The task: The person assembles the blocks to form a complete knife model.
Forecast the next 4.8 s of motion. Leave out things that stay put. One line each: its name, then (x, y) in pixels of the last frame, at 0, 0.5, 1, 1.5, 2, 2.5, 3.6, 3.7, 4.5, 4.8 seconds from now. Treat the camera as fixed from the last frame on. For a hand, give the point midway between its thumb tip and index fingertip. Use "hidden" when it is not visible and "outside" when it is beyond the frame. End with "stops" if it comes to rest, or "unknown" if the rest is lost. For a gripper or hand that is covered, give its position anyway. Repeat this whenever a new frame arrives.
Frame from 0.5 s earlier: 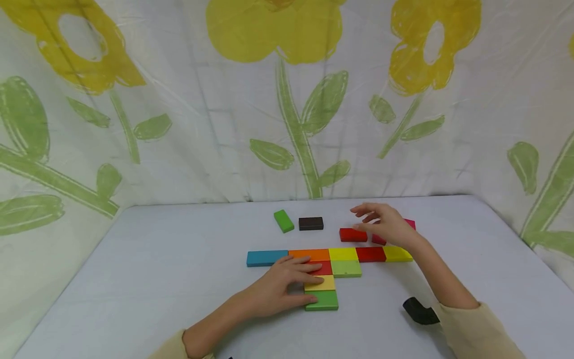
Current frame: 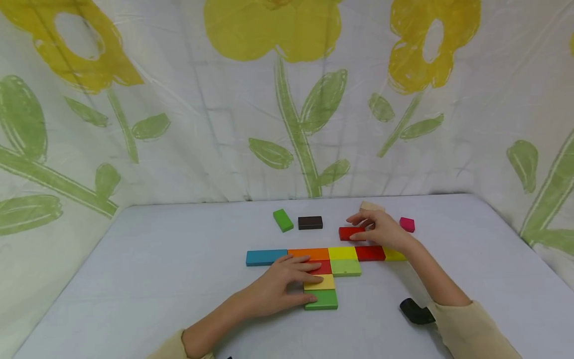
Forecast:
red rectangular block: (352, 233) (352, 233) (353, 229) (354, 232) (356, 248) (352, 265) (350, 280) stops
right hand: (345, 230) (345, 234) (347, 231) (347, 235) (349, 249) (346, 265) (340, 281) stops

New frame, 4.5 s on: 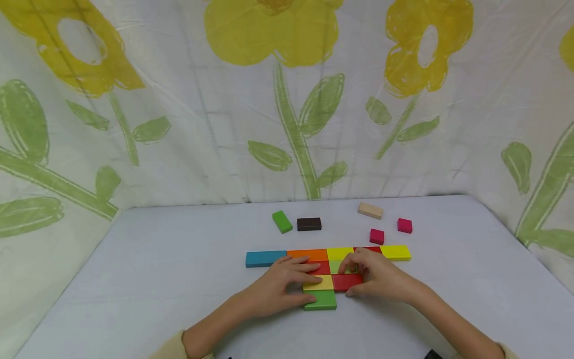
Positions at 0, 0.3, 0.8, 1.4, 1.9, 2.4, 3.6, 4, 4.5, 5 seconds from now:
dark brown block: (309, 223) (309, 223) (309, 223) (309, 223) (309, 223) (309, 223) (309, 224) (310, 224) (318, 221) (330, 232)
right hand: (338, 284) (337, 282) (339, 281) (339, 263) (330, 242) (318, 227) (302, 224) (304, 224) (311, 223) (323, 234)

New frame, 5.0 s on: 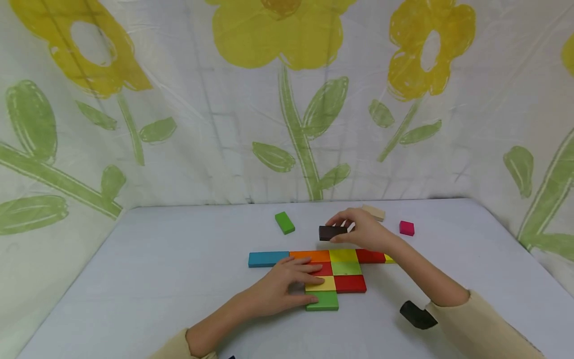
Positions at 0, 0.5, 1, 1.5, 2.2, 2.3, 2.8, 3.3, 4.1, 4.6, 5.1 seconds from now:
dark brown block: (333, 233) (348, 258) (355, 285) (355, 296) stops
right hand: (326, 235) (340, 259) (347, 287) (347, 296) (343, 301) (343, 301) (344, 301) (343, 301) (341, 277) (330, 248) (313, 227)

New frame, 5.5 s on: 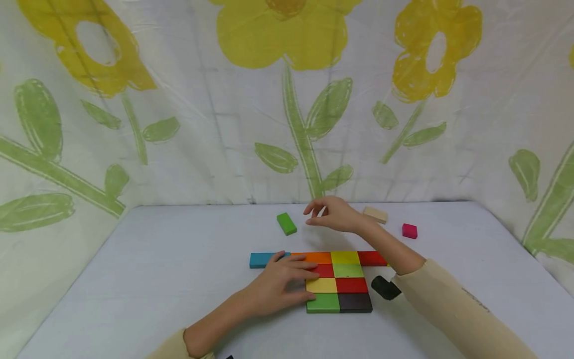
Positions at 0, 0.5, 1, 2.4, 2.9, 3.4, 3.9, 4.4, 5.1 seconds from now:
green rectangular block: (287, 223) (287, 223) (286, 222) (297, 218) (312, 222) (328, 227) (348, 235) (365, 245) (378, 260)
right hand: (302, 220) (287, 219) (280, 222) (292, 220) (306, 224) (323, 229) (343, 238) (360, 246) (373, 262)

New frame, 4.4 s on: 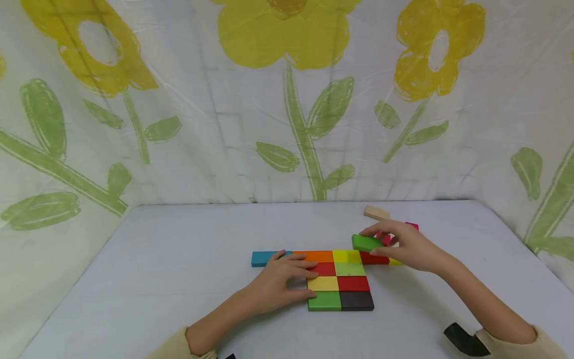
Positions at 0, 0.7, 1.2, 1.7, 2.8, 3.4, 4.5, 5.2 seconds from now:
green rectangular block: (367, 243) (380, 259) (380, 264) (378, 268) stops
right hand: (362, 245) (375, 260) (376, 267) (373, 271) (371, 272) (371, 271) (379, 240) (374, 207)

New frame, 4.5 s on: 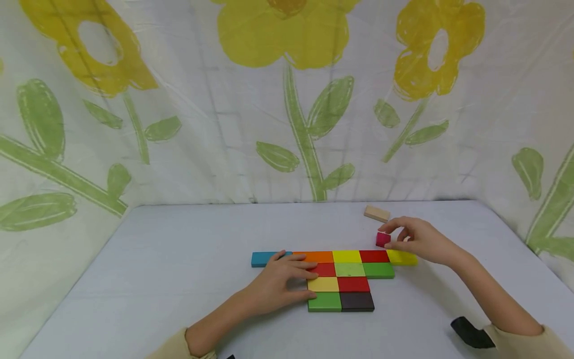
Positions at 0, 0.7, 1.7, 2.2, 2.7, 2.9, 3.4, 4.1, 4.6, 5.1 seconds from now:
natural wood block: (377, 213) (377, 213) (376, 214) (378, 211) (382, 225) (386, 236) (392, 256) (391, 272) (386, 280) (385, 283)
right hand: (379, 241) (374, 207) (369, 212) (371, 210) (375, 225) (379, 236) (383, 257) (382, 274) (378, 281) (374, 285)

